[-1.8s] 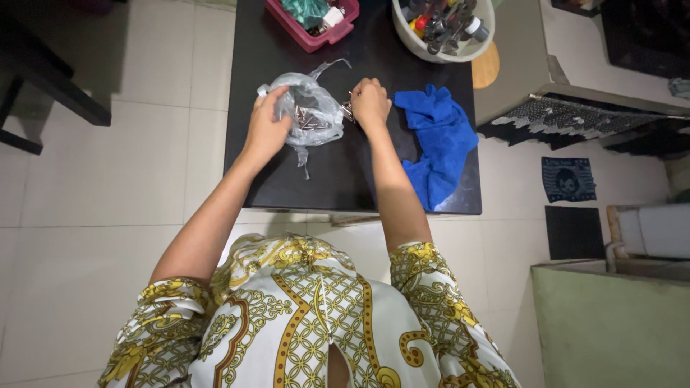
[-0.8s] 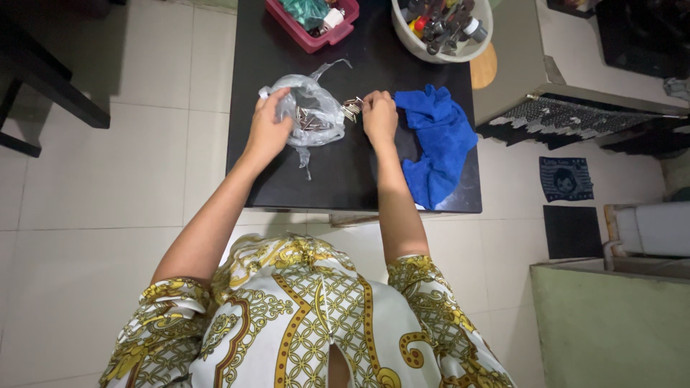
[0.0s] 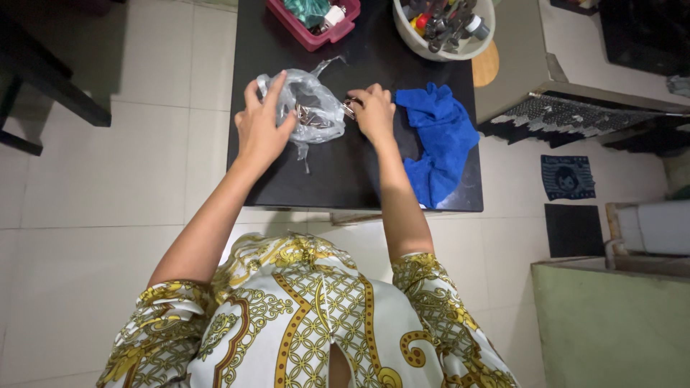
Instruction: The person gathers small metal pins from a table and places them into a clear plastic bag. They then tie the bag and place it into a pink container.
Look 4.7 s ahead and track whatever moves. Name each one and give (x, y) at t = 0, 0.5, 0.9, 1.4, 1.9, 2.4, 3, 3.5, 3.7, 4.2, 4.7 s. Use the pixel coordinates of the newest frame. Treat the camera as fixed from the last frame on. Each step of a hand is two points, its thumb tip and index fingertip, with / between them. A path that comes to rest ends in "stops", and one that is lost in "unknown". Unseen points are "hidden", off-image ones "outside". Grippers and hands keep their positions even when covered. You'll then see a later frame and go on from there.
clear plastic bag: (308, 108) (298, 104) stops
left hand: (294, 116)/(282, 74) (317, 150)/(328, 145) (334, 176)/(343, 171) (322, 162)/(329, 154) (291, 132)/(300, 124) (260, 110)/(252, 94) (240, 76)/(249, 64) (246, 79)/(257, 70) stops
right hand: (352, 104)/(352, 95) (354, 92)/(354, 91) (336, 93)/(333, 90) (347, 124)/(349, 117) (352, 112)/(353, 111) (343, 104)/(344, 98) (340, 95)/(338, 89) (358, 124)/(363, 121) (360, 118)/(363, 118) (353, 110)/(356, 107) (370, 107)/(373, 101)

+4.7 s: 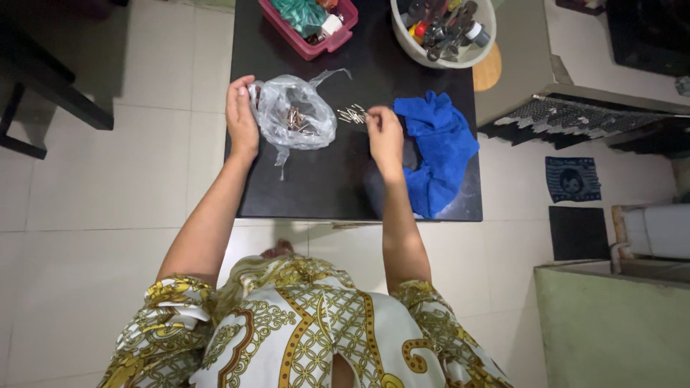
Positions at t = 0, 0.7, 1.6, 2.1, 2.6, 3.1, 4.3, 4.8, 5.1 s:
clear plastic bag: (294, 113) (284, 111) (299, 112) (310, 112) stops
left hand: (241, 88)/(252, 80) (232, 86)/(244, 81) (249, 87)/(260, 82) (261, 87)/(273, 83) stops
right hand: (368, 117)/(371, 111) (316, 120)/(315, 114) (370, 113)/(373, 111) (359, 96)/(357, 88) (376, 125)/(380, 123) (355, 113)/(353, 115) (371, 107)/(368, 103) (384, 132)/(386, 128) (356, 115)/(356, 115)

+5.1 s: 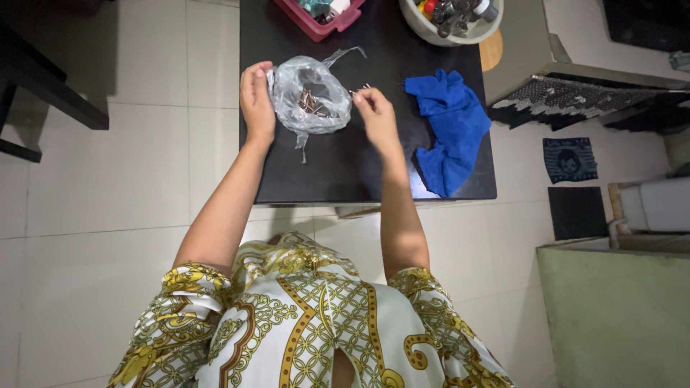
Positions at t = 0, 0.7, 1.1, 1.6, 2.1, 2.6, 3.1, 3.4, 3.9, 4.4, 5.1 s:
right hand: (356, 97)/(356, 98) (373, 93)/(375, 91) (370, 80)/(368, 86) (374, 75)/(374, 68) (372, 92)/(373, 92) (368, 79)/(364, 75) (375, 103)/(379, 102) (380, 94)/(378, 93) (372, 79)/(376, 65) (380, 99)/(382, 99) (380, 87)/(384, 82)

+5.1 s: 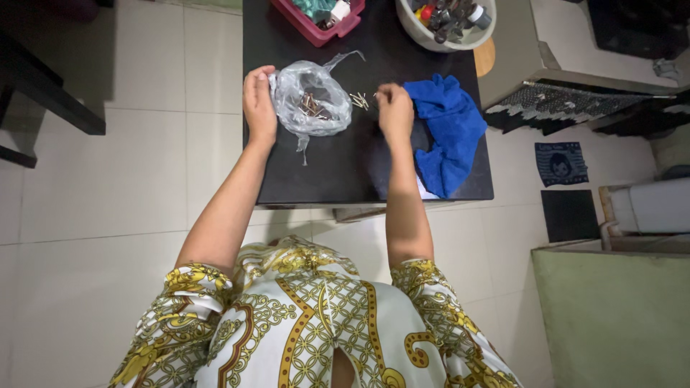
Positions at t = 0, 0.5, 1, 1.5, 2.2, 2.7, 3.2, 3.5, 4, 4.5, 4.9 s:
clear plastic bag: (309, 99) (310, 99) (309, 100) (310, 100) (310, 99) (311, 100) (309, 99) (307, 97) (305, 97) (298, 99) (286, 101)
small metal pins: (359, 101) (359, 101) (359, 101) (359, 101) (359, 101) (359, 101) (354, 100) (352, 98) (349, 94) (275, 108) (275, 108)
left hand: (260, 74)/(272, 70) (261, 74)/(272, 70) (261, 75)/(271, 70) (262, 74)/(272, 70) (260, 74)/(271, 70) (261, 73)/(272, 69) (259, 73)/(271, 70) (260, 72)/(270, 68) (256, 72)/(267, 69) (247, 72)/(257, 68) (235, 75)/(246, 72)
right hand: (376, 91)/(380, 87) (374, 99)/(371, 100) (379, 84)/(384, 74) (376, 95)/(378, 93) (367, 102)/(371, 96) (369, 98)/(367, 99) (360, 92)/(358, 78) (347, 106)/(345, 97) (356, 96)/(357, 95) (341, 78)/(343, 71) (334, 93)/(336, 92)

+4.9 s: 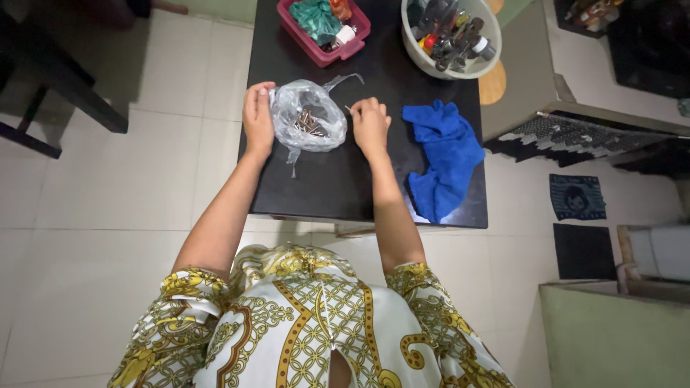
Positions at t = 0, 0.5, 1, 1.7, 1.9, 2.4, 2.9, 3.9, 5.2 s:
right hand: (353, 112)/(355, 112) (350, 90)/(348, 89) (350, 117)/(353, 117) (349, 100)/(350, 90) (355, 130)/(361, 128) (349, 116)/(346, 110) (351, 113)/(351, 109) (366, 99)/(367, 91) (367, 110)/(371, 105)

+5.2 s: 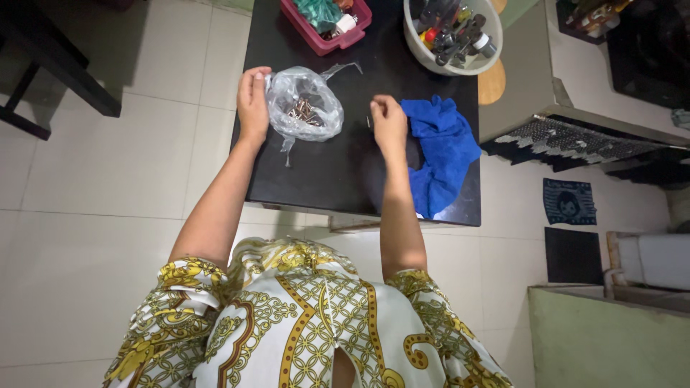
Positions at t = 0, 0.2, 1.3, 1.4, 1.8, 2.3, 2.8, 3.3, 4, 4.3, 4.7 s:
clear plastic bag: (303, 105) (303, 105) (317, 97) (325, 92) (348, 99) (328, 82) (376, 111) (363, 114) (355, 111) (373, 132) (398, 151)
left hand: (258, 75)/(268, 72) (258, 74)/(268, 72) (287, 77)/(277, 73) (295, 68)/(291, 55) (346, 95)/(353, 51) (336, 95)/(331, 83) (365, 151)/(368, 137) (357, 111)/(369, 91) (375, 117)/(376, 118) (386, 129)/(390, 139) (413, 165)/(413, 162)
right hand: (371, 102)/(374, 96) (368, 121)/(375, 117) (358, 101)/(355, 91) (366, 88)/(362, 78) (354, 81)/(352, 70) (372, 98)/(384, 68) (368, 109)/(360, 106) (375, 115)/(375, 117) (405, 134)/(390, 121) (404, 136)/(390, 132) (410, 157)/(399, 155)

